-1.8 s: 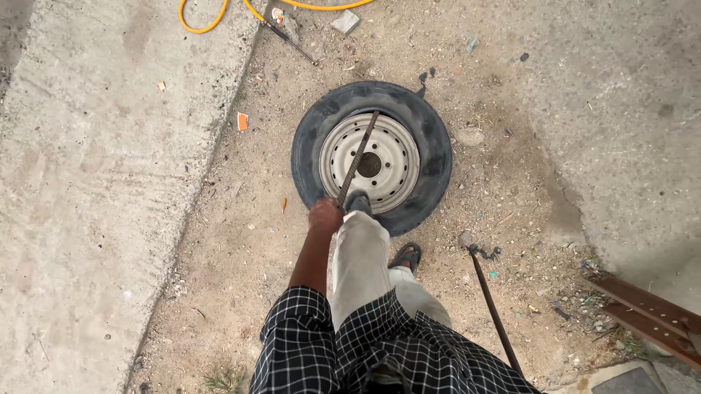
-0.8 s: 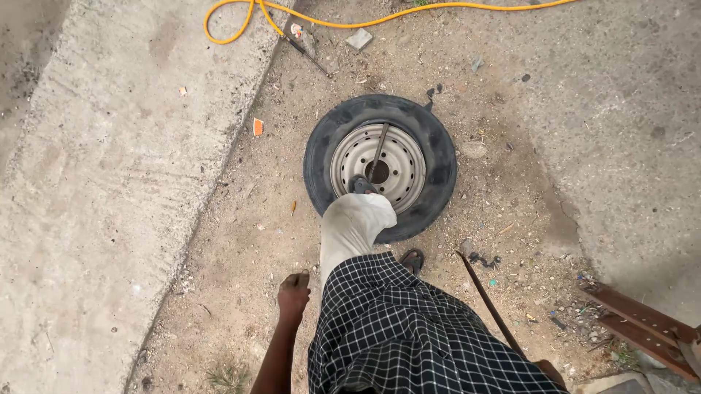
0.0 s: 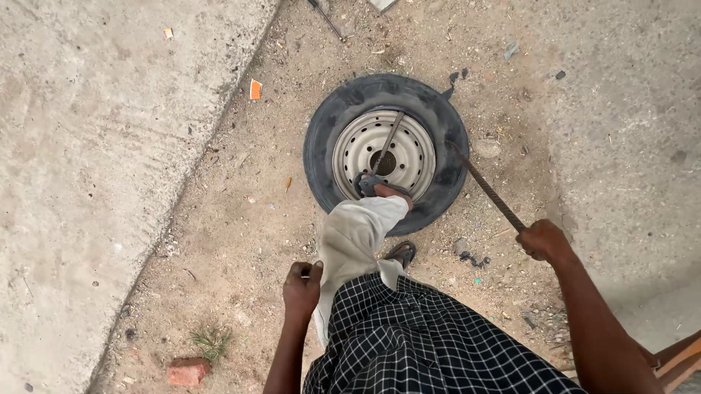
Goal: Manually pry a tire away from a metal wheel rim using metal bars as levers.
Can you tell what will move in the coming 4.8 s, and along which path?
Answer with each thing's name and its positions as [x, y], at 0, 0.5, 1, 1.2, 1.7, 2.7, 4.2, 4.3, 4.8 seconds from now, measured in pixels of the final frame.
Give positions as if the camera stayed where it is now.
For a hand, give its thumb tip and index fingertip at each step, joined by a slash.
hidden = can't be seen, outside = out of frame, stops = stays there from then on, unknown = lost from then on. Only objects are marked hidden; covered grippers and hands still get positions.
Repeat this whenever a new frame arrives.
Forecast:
ribbed metal pry bar: [498, 202] [480, 147] [497, 125] [505, 118] [543, 124] [530, 120] [544, 142] [536, 145] [535, 164]
left hand: [324, 266]/[315, 272] [369, 202]/[339, 197] [404, 204]/[376, 219] [431, 206]/[402, 229] [510, 205]/[474, 218] [472, 201]/[431, 229] [518, 132]/[495, 152] [513, 137]/[488, 155] [497, 152]/[478, 165]
right hand: [520, 239]/[525, 248] [517, 167]/[518, 158] [529, 120]/[526, 120] [552, 108]/[549, 108] [587, 110]/[582, 113] [584, 124]/[577, 108] [630, 142]/[611, 134] [629, 145]/[611, 139] [631, 169]/[621, 175]

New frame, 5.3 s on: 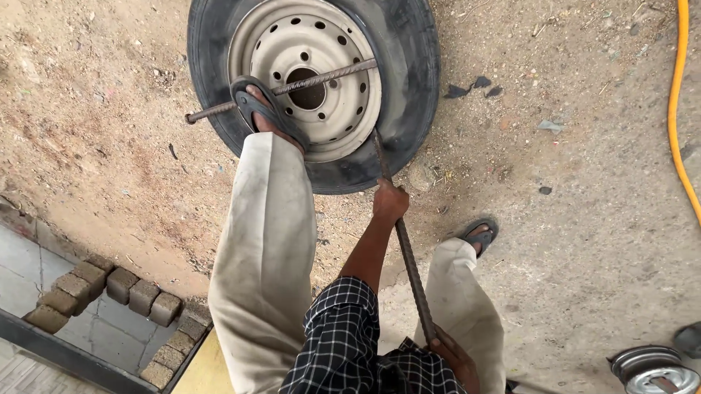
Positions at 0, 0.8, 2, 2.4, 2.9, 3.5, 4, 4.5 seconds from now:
ribbed metal pry bar: [403, 241] [247, 180] [250, 131] [271, 135] [307, 154] [297, 153] [330, 176] [300, 144]
left hand: [401, 190]/[384, 186] [226, 174]/[244, 178] [179, 100]/[189, 121] [192, 115]/[174, 147] [224, 145]/[193, 155] [235, 166]/[226, 164] [269, 200]/[261, 197] [239, 161]/[230, 166]
right hand: [434, 342]/[433, 330] [171, 202]/[173, 188] [356, 304]/[368, 290] [336, 309]/[351, 298] [324, 312]/[339, 299] [329, 306]/[345, 296] [346, 303]/[362, 292] [335, 306]/[352, 295]

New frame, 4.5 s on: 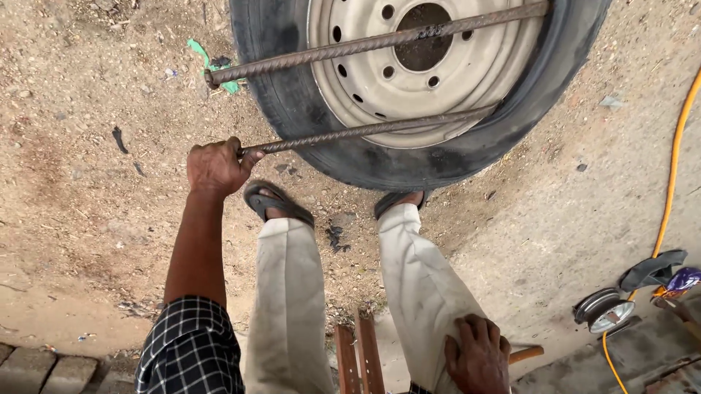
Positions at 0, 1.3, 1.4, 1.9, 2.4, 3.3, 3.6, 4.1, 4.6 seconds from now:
ribbed metal pry bar: [356, 132] [457, 270] [469, 275] [522, 328] [493, 293] [440, 277] [429, 269] [423, 280] [602, 357]
left hand: [262, 160]/[237, 168] [447, 366]/[442, 392] [440, 369]/[428, 390] [391, 379]/[363, 353] [356, 359]/[335, 333] [455, 210]/[436, 208] [444, 207]/[427, 205] [452, 209]/[430, 205] [469, 252]/[458, 230]
right hand: [447, 347]/[459, 326] [465, 326]/[433, 313] [471, 334]/[445, 316] [528, 391]/[535, 355] [510, 372]/[506, 346] [455, 365]/[436, 353] [445, 361]/[427, 351] [428, 393]/[410, 380] outside

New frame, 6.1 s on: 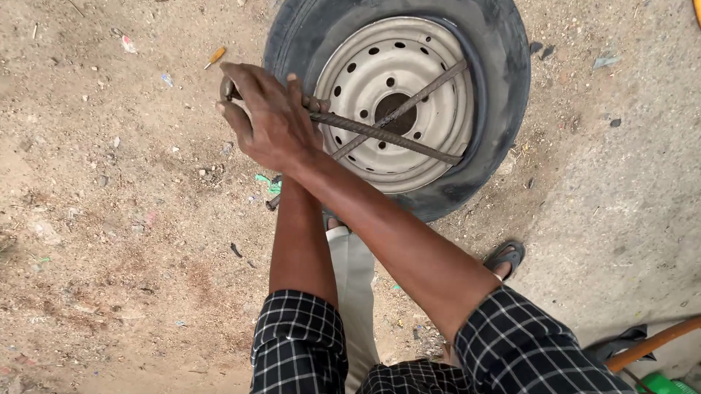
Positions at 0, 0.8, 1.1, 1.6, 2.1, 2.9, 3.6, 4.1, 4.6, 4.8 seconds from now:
ribbed metal pry bar: [345, 124] [324, 139] [334, 135] [348, 191] [328, 181] [394, 271] [432, 303] [407, 287] [433, 293] [437, 304]
left hand: [284, 86]/[297, 102] [231, 93]/[166, 136] [252, 111]/[203, 78] [267, 220]/[246, 227] [247, 198]/[220, 208] [362, 368]/[366, 389] [437, 273]/[420, 263] [421, 262]/[401, 243] [442, 239]/[423, 238] [441, 247]/[422, 242]
right hand: [231, 105]/[239, 81] [431, 335]/[434, 324] [426, 336]/[428, 326] [428, 333]/[428, 324] [433, 336]/[435, 327] [386, 324]/[371, 313] [443, 372]/[439, 344] [410, 382]/[397, 379] outside outside/[439, 382]

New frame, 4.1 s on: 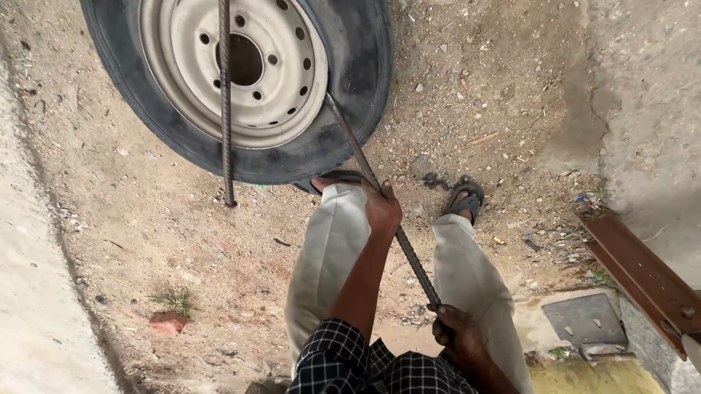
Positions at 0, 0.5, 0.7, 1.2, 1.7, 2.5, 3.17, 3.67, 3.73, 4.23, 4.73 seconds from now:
ribbed metal pry bar: [389, 216] [367, 217] [387, 224] [289, 234] [155, 251] [87, 138] [196, 229] [427, 242] [428, 244] [422, 224] [400, 228]
left hand: [387, 183]/[360, 176] [369, 153]/[358, 162] [381, 159]/[369, 165] [313, 158]/[329, 169] [160, 232]/[176, 214] [54, 120]/[70, 122] [184, 233]/[200, 241] [439, 260]/[437, 242] [426, 230]/[415, 206] [398, 164]/[384, 168] [381, 156]/[369, 166]
right hand: [441, 311]/[429, 311] [383, 332]/[382, 326] [409, 326]/[413, 307] [185, 359]/[180, 344] [33, 310]/[52, 310] outside [326, 281]/[336, 257] [493, 343]/[485, 315] [487, 338]/[479, 313] unknown

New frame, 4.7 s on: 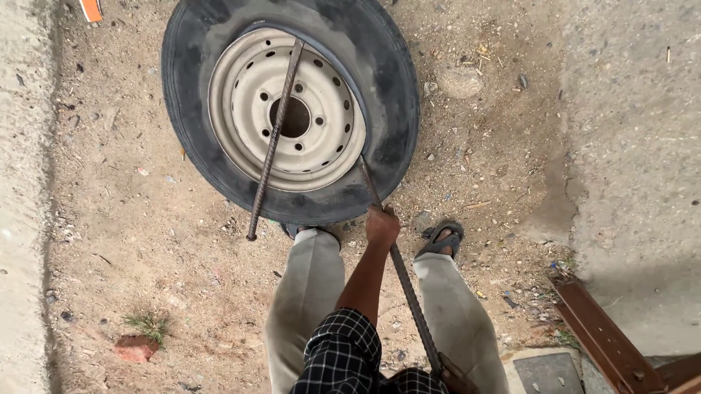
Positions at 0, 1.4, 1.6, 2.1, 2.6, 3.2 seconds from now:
ribbed metal pry bar: [400, 266] [204, 152] [185, 87] [243, 108] [236, 109] [221, 104]
black tire on white steel rim: [290, 109] [306, 102] [312, 103] [349, 130] [343, 130] [322, 120]
left hand: [390, 201]/[378, 208] [215, 128]/[220, 113] [152, 53]/[148, 45] [173, 45]/[174, 65] [140, 50]/[160, 68] [105, 55]/[60, 28]
right hand: [445, 374]/[441, 361] [87, 104]/[101, 101] [79, 11]/[96, 14] [236, 217]/[254, 205] [269, 181]/[291, 181] [294, 270]/[309, 267]

